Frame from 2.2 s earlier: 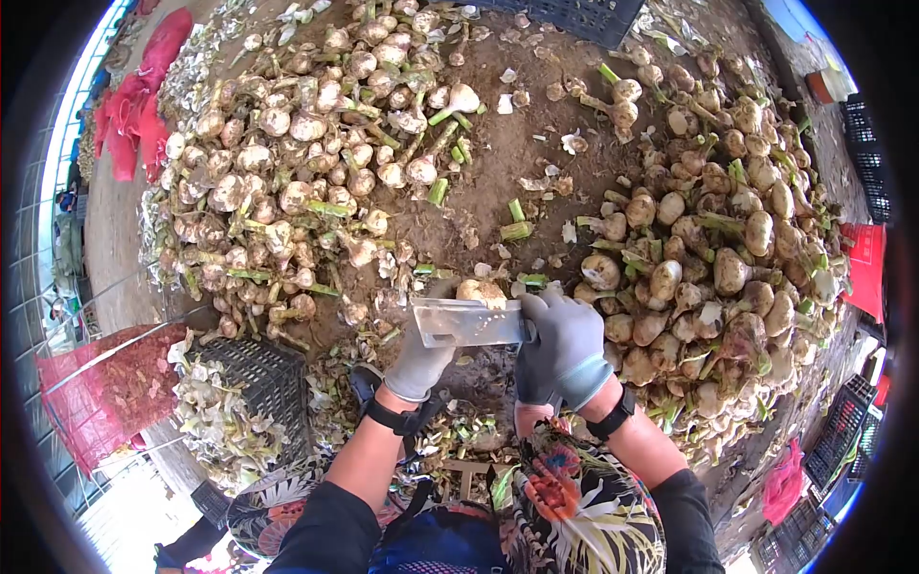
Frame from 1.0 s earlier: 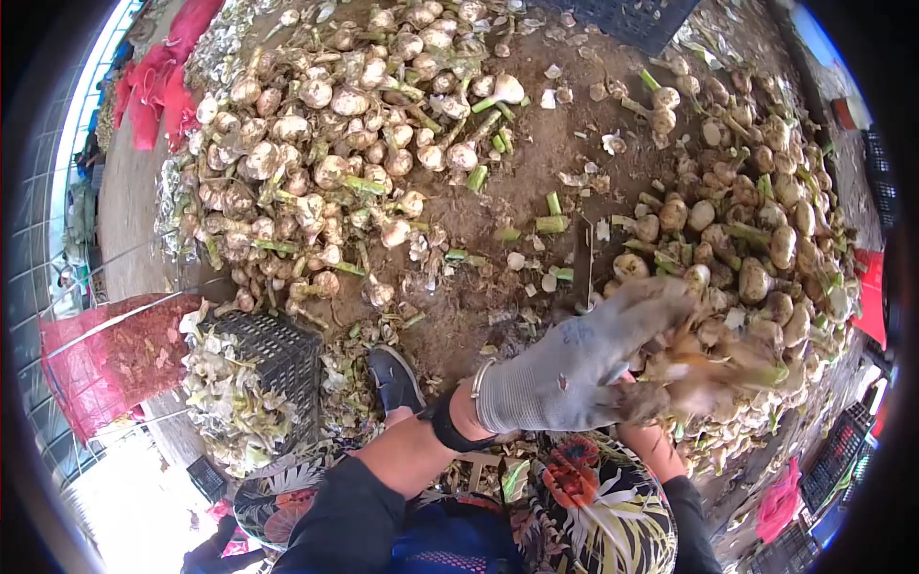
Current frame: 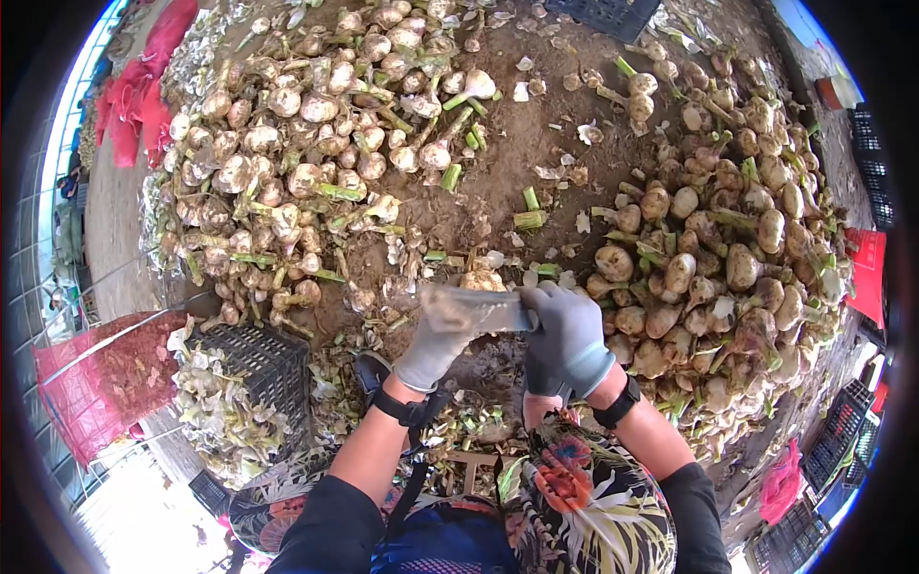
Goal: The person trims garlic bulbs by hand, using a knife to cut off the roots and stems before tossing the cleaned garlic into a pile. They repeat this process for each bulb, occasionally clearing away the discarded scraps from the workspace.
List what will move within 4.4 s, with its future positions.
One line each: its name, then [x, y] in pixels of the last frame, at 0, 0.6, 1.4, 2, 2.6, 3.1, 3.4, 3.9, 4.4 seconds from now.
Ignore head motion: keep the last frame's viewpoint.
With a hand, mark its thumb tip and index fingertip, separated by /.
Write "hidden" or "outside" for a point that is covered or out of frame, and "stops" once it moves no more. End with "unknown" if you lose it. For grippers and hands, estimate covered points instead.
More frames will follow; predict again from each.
steel cleaver knife: [477, 311] [474, 321] [532, 278] [541, 244] [513, 269] [565, 258] [597, 225] [486, 292] [647, 361]
garlic bulb: [385, 210] [385, 210] [385, 210] [449, 245] [482, 300] [636, 358] hidden hidden hidden
left hand: [489, 330]/[471, 276] [475, 338]/[469, 275] [630, 409]/[661, 386] [452, 262]/[446, 232] [497, 334]/[492, 289] [583, 372]/[631, 342] [591, 143]/[564, 98] [465, 418]/[466, 384] [341, 357]/[331, 337]
right hand: [525, 320]/[521, 299] [529, 324]/[527, 310] [525, 329]/[525, 308] [525, 295]/[527, 284] [547, 307]/[546, 297] [554, 294]/[541, 299] [561, 268]/[558, 270] [490, 327]/[499, 318] [621, 414]/[627, 401]

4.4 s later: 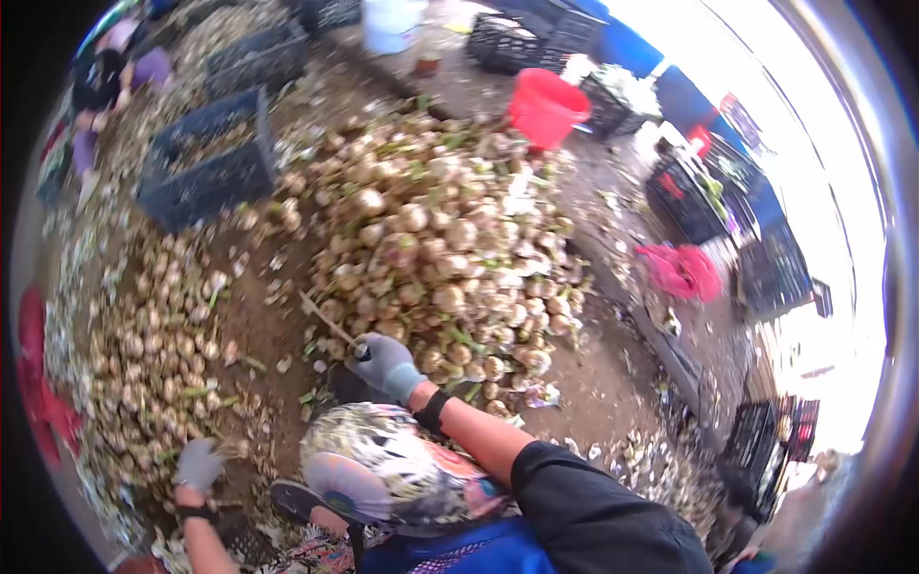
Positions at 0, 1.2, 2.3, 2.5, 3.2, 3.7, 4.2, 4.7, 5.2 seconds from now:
steel cleaver knife: [330, 321] [282, 470] [352, 436] [361, 436] [398, 362] [425, 305] [442, 264] [405, 303] [387, 70]
garlic bulb: hidden hidden hidden hidden hidden outside outside outside [237, 528]
left hand: [226, 455]/[218, 451] [228, 541]/[208, 517] [218, 489]/[197, 461] [225, 522]/[203, 500] outside/[218, 570] outside outside outside [243, 529]/[236, 522]
right hand: [351, 357]/[356, 352] [368, 443]/[367, 433] [423, 414]/[431, 403] [435, 414]/[441, 406] [433, 396]/[424, 372] [440, 369]/[434, 350] [444, 338]/[437, 311] [420, 350]/[412, 329] [354, 224]/[344, 190]

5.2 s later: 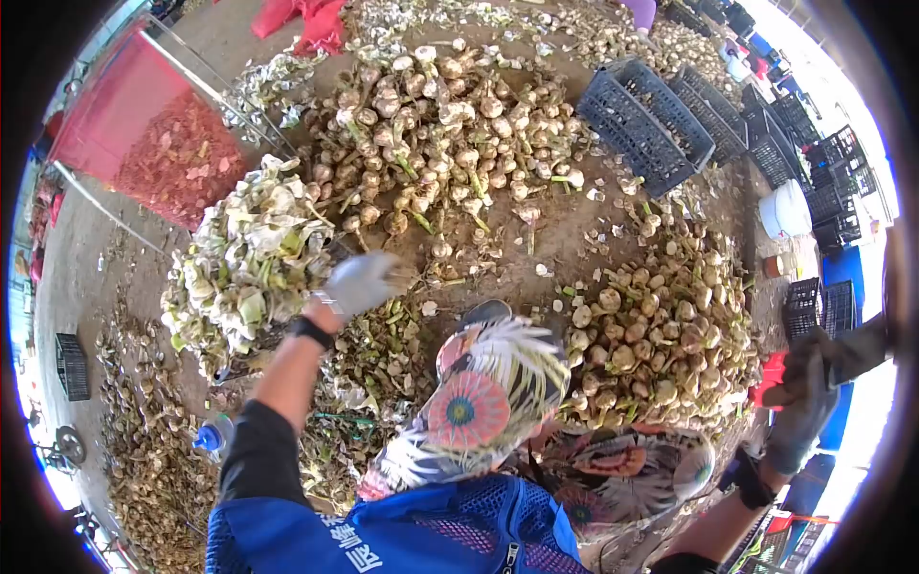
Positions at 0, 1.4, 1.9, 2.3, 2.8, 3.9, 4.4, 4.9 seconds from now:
steel cleaver knife: [859, 349] [541, 237] [474, 267] [472, 266] [508, 283] [569, 276] [548, 224] [487, 260]
garlic bulb: [398, 273] [493, 258] [488, 257] [486, 258] [495, 267] hidden hidden hidden
garlic bulb: hidden [476, 197] [476, 197] [476, 197] [476, 197] [480, 198] [514, 221] [504, 234]
left hand: [407, 282]/[401, 270] [493, 276]/[496, 248] [485, 279]/[482, 252] [475, 272]/[474, 256] [496, 274]/[500, 259] [479, 221]/[464, 218] [511, 259]/[510, 242] [485, 269]/[482, 249]
right hand: [818, 354]/[812, 334] [508, 256]/[508, 253] [504, 288]/[507, 268] [503, 283]/[503, 269] [523, 308]/[524, 308] [544, 297]/[545, 297] [522, 247]/[524, 241] [519, 278]/[522, 264]

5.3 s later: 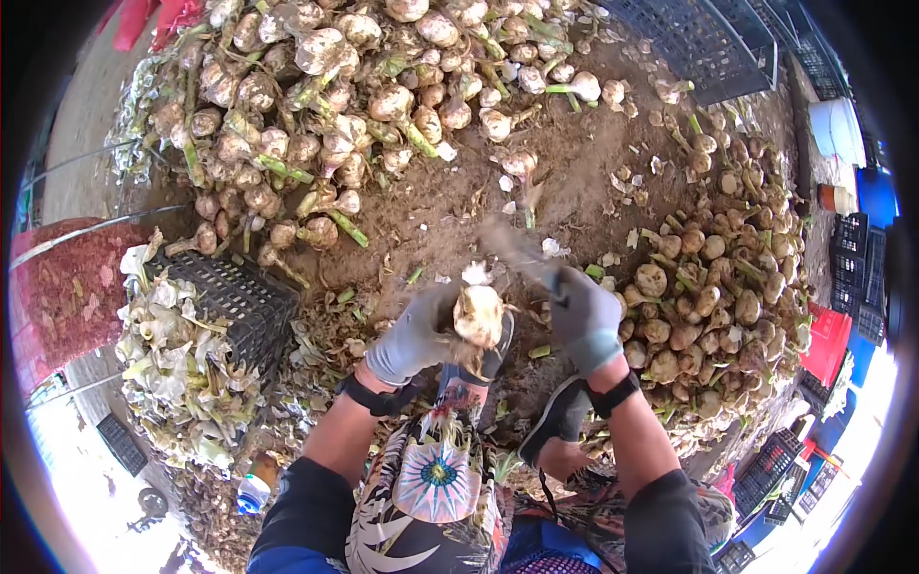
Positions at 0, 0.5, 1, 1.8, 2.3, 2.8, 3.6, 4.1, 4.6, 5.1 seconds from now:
steel cleaver knife: [520, 255] [519, 263] [524, 260] [540, 241] [468, 300] [547, 257] [512, 269] [559, 274] [548, 256] [435, 308]
garlic bulb: [478, 311] [434, 286] [707, 364] hidden hidden hidden hidden hidden hidden hidden
garlic bulb: [520, 164] [520, 164] [520, 164] [499, 251] [489, 263] [514, 304] [492, 290] [712, 345] hidden hidden
garlic bulb: [322, 231] [322, 231] [322, 231] [322, 231] [322, 231] [322, 231] [322, 231] [322, 231] [351, 236] [456, 273]
left hand: [486, 352]/[490, 286] [437, 291]/[445, 273] [624, 311]/[626, 231] [510, 282]/[501, 242] [486, 308]/[474, 240] [520, 346]/[525, 279] [496, 332]/[513, 314] [521, 277]/[517, 236] [356, 252]/[341, 222] [454, 312]/[442, 267]
right hand: [553, 294]/[556, 283] [498, 314]/[494, 296] [498, 324]/[500, 317] [540, 274]/[548, 255] [519, 320]/[530, 293] [561, 296]/[567, 280] [525, 307]/[526, 286] [543, 325]/[543, 319] [521, 303]/[522, 298] [495, 322]/[499, 299]

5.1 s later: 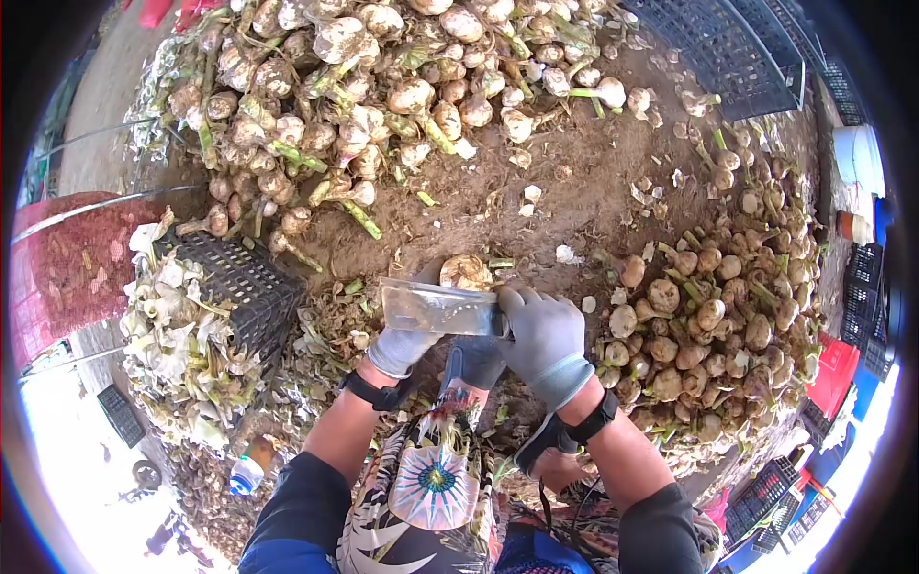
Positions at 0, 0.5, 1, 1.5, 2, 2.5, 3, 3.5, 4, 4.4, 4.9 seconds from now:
steel cleaver knife: [441, 309] [505, 277] [500, 282] [559, 287] [502, 288] [440, 296] [465, 313] [502, 281] [559, 281] [563, 243] [450, 318]
garlic bulb: [465, 274] [469, 291] [479, 291] hidden hidden hidden hidden hidden hidden hidden hidden
garlic bulb: [362, 192] [362, 192] [362, 192] [362, 192] [417, 245] [467, 276] [446, 299] [472, 293] [526, 357] stops
garlic bulb: hidden hidden hidden hidden [315, 220] [315, 220] [315, 220] [315, 220] [315, 220] [412, 248] [457, 284]
left hand: [460, 314]/[451, 267] [485, 326]/[469, 268] [482, 334]/[498, 317] [459, 236]/[454, 186] [418, 271]/[416, 239] [463, 310]/[459, 279] [476, 335]/[472, 301] [474, 331]/[483, 325] [437, 264]/[429, 245] [414, 272]/[409, 256] [461, 321]/[463, 286]
right hand: [501, 327]/[507, 305] [535, 317]/[542, 301] [515, 316]/[520, 294] [541, 334]/[544, 328] [496, 307]/[507, 299] [494, 325]/[498, 299] [493, 329]/[498, 311] [506, 314]/[512, 293] [538, 333]/[540, 323] [517, 289]/[516, 278] [503, 331]/[496, 294]

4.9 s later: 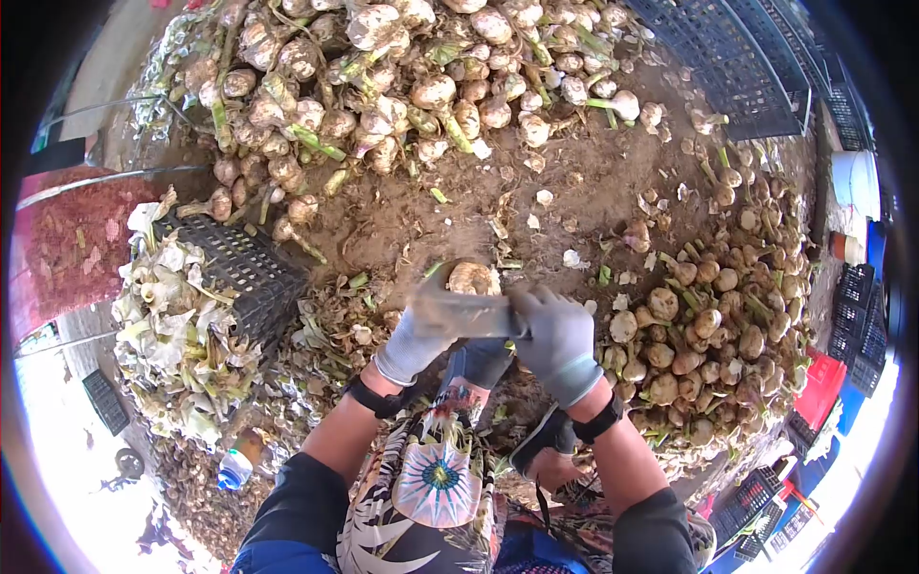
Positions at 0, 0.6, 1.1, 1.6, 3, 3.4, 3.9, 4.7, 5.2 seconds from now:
steel cleaver knife: [464, 316] [522, 285] [465, 318] [530, 278] [714, 436] [688, 474] [676, 482] [674, 475] [668, 422]
garlic bulb: [472, 283] [498, 328] [491, 291] [501, 320] hidden hidden hidden hidden hidden
left hand: [470, 319]/[475, 285] [509, 359]/[505, 304] [481, 330]/[484, 288] [500, 349]/[500, 295] [370, 396]/[364, 381] [355, 404]/[358, 392] [357, 422]/[362, 409] [362, 414]/[366, 400] [384, 411]/[382, 398]
right hand: [516, 330]/[511, 294] [551, 313]/[553, 299] [521, 334]/[520, 311] [556, 317]/[564, 306] [636, 460]/[640, 445] [613, 487]/[620, 475] [609, 489]/[613, 479] [605, 489]/[612, 478] [606, 440]/[612, 428]

